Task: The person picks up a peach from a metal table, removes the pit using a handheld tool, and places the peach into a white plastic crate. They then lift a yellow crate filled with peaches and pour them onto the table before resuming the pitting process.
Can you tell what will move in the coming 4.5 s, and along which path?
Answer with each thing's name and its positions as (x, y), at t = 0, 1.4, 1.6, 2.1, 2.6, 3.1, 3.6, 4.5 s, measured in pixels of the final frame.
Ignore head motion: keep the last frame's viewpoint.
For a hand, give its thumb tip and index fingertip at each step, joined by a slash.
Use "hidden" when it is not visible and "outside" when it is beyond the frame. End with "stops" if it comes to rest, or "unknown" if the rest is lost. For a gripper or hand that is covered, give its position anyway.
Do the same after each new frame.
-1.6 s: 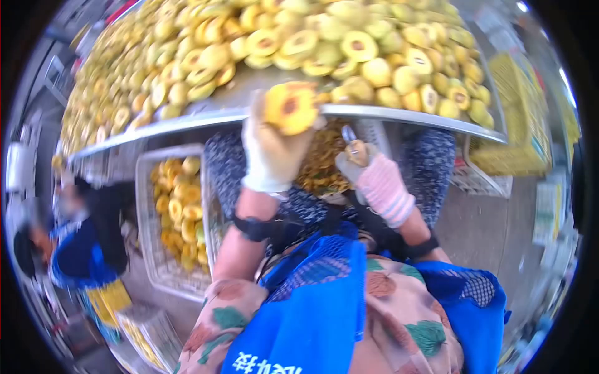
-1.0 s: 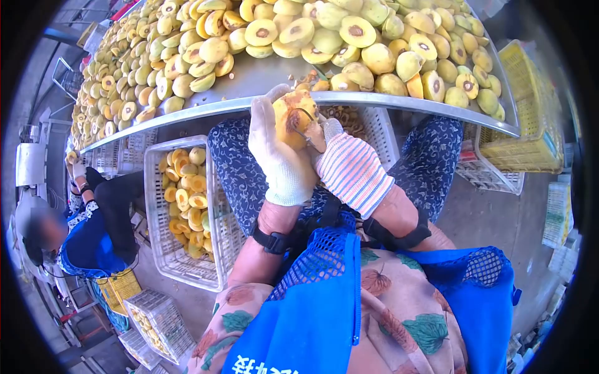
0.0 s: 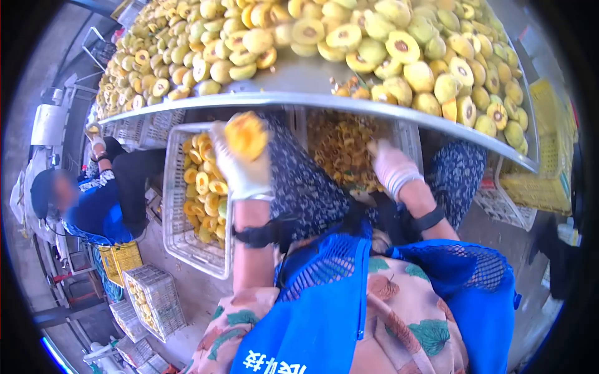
pitting tool with wooden handle: (373, 149) (352, 135) (336, 145) (328, 139) (329, 131) (345, 143) (325, 143) (317, 159)
yellow peach half: (257, 40) (296, 133) (311, 135) (315, 130) (319, 119) (297, 134) (304, 140) (306, 142)
left hand: (213, 128)/(236, 118) (252, 124)/(293, 105) (270, 121)/(299, 101) (284, 112)/(308, 99) (282, 120)/(305, 92) (263, 121)/(296, 104) (277, 120)/(303, 110) (265, 125)/(296, 117)
right hand: (370, 149)/(376, 155) (342, 157)/(344, 144) (337, 157)/(346, 151) (335, 151)/(338, 139) (325, 145)/(326, 136) (338, 156)/(349, 150) (334, 154)/(342, 142) (318, 173)/(324, 163)

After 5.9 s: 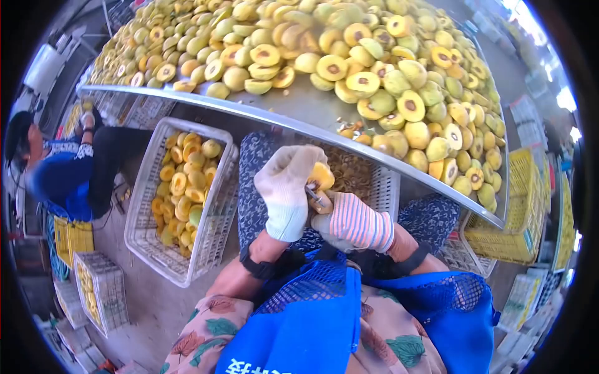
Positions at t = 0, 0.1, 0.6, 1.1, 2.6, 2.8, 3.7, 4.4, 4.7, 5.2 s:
pitting tool with wooden handle: (319, 200) (324, 205) (325, 206) (339, 197) (332, 171) (337, 176) (338, 199) (337, 218) (335, 184) (328, 206)
yellow peach half: (319, 177) (333, 185) (335, 169) hidden hidden hidden hidden hidden hidden hidden
yellow peach half: (331, 67) (331, 67) (331, 67) (331, 67) (329, 157) (338, 157) (350, 174) (349, 199) (224, 171) hidden
left hand: (306, 150)/(315, 157) (324, 160)/(328, 164) (315, 136)/(337, 155) (294, 79)/(283, 59) (306, 134)/(325, 125) (321, 131)/(332, 130) (339, 158)/(343, 143) (351, 180)/(354, 183) (204, 147)/(216, 146) (266, 83)/(245, 85)
right hand: (318, 220)/(310, 212) (322, 225)/(315, 218) (317, 227)/(318, 223) (340, 200)/(340, 199) (333, 190)/(337, 177) (337, 196)/(340, 187) (332, 221)/(331, 210) (318, 241)/(323, 240) (338, 207)/(340, 206) (336, 219)/(334, 216)

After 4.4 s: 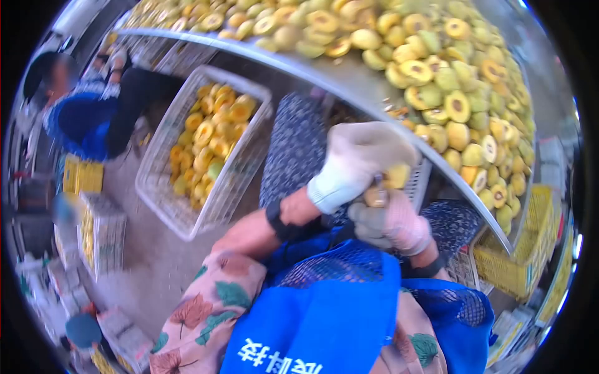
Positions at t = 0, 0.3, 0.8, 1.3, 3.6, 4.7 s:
pitting tool with wooden handle: (376, 194) (371, 162) (354, 185) (386, 139) (371, 174) (391, 147)
yellow peach half: (396, 175) (265, 121) hidden hidden hidden hidden
yellow peach half: (311, 49) (311, 49) (314, 49) (366, 93) hidden hidden
yellow peach half: (321, 21) (321, 21) (321, 21) (321, 21) (321, 21) (396, 125)
left hand: (407, 153)/(405, 159) (248, 91)/(260, 94) (319, 47)/(296, 45) (346, 75)/(364, 72) (236, 81)/(233, 83) (367, 110)/(388, 95)
right hand: (352, 212)/(356, 213) (370, 186)/(370, 186) (360, 199)/(357, 197) (376, 155)/(378, 148) (371, 178)/(371, 175) (376, 166)/(376, 155)

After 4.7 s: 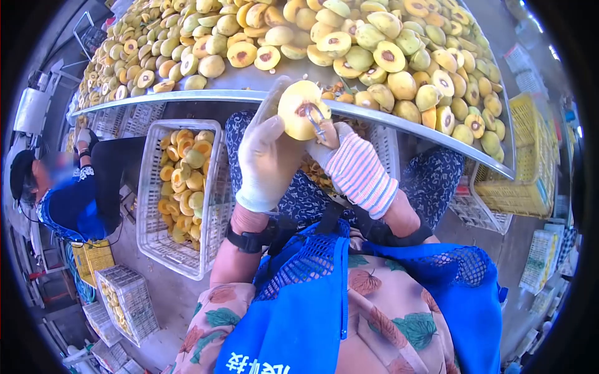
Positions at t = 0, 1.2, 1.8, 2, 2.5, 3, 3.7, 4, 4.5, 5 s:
pitting tool with wooden handle: (323, 129) (309, 132) (309, 140) (311, 138) (338, 154) (297, 153) (332, 190) (330, 167) (319, 129) (317, 147)
yellow peach half: (302, 110) (298, 117) (306, 117) (309, 118) (323, 126) (268, 129) hidden hidden hidden hidden
orange-yellow peach half: (267, 58) (267, 58) (267, 58) (267, 58) (267, 58) (267, 58) (267, 58) (274, 58) (301, 111) (313, 127)
left hand: (265, 111)/(291, 84) (271, 98)/(292, 88) (288, 91)/(303, 88) (285, 92)/(307, 90) (331, 107)/(329, 101) (228, 112)/(263, 109) (196, 108)/(191, 103) (283, 56)/(268, 54) (268, 96)/(285, 76) (279, 99)/(305, 107)
right hand: (316, 154)/(312, 142) (315, 147)/(322, 140) (312, 156)/(317, 150) (312, 157)/(317, 153) (323, 170)/(329, 170) (294, 179)/(300, 183) (331, 185)/(338, 180) (327, 175)/(331, 167) (311, 140)/(328, 134) (320, 164)/(329, 157)

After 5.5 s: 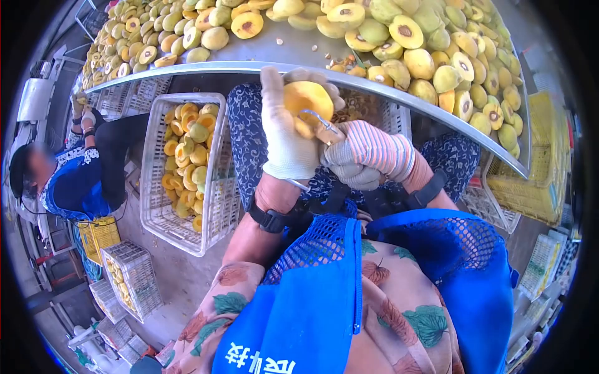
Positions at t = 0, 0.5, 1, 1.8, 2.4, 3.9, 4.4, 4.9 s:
pitting tool with wooden handle: (326, 130) (328, 114) (315, 139) (332, 113) (308, 118) (332, 146) (333, 149) (355, 102)
orange-yellow peach half: (307, 106) (219, 99) hidden hidden hidden hidden hidden hidden
yellow peach half: hidden hidden (232, 20) (294, 102) (295, 100) (188, 109) hidden hidden
yellow peach half: hidden hidden hidden (301, 22) (301, 22) (301, 22) (306, 22) (311, 56)
left hand: (261, 74)/(307, 76) (192, 91)/(209, 78) (252, 27)/(238, 14) (252, 86)/(285, 68) (252, 65)/(294, 63) (164, 103)/(171, 97) (309, 19)/(304, 23) (269, 49)/(305, 34)
right hand: (324, 156)/(334, 164) (324, 125)/(338, 119) (312, 148)/(321, 139) (315, 129)/(334, 116) (304, 134)/(316, 112) (337, 154)/(335, 146) (333, 154)/(341, 153) (343, 130)/(339, 115)

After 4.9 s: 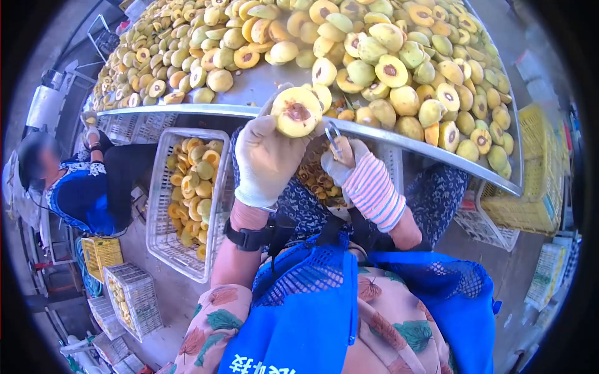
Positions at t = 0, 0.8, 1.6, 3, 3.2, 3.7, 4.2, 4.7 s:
pitting tool with wooden handle: (340, 147) (311, 162) (308, 177) (343, 162) (337, 176) (357, 146) (353, 128) (324, 149)
yellow peach half: (297, 112) (289, 152) (310, 163) (197, 148) hidden hidden hidden hidden
pale yellow peach half: (320, 97) (320, 97) (320, 97) (320, 97) (320, 97) (323, 97) (307, 132) (296, 136)
left hand: (262, 107)/(293, 89) (261, 130)/(289, 122) (285, 137)/(304, 138) (175, 137)/(188, 130) (212, 108)/(205, 105) (325, 108)/(314, 81) (284, 135)/(308, 116) (266, 131)/(293, 106)
right hand: (329, 173)/(326, 159) (306, 174)/(318, 166) (309, 193)/(317, 184) (340, 164)/(346, 166) (338, 183)/(339, 177) (343, 152)/(343, 159) (334, 154)/(331, 138) (312, 164)/(326, 153)

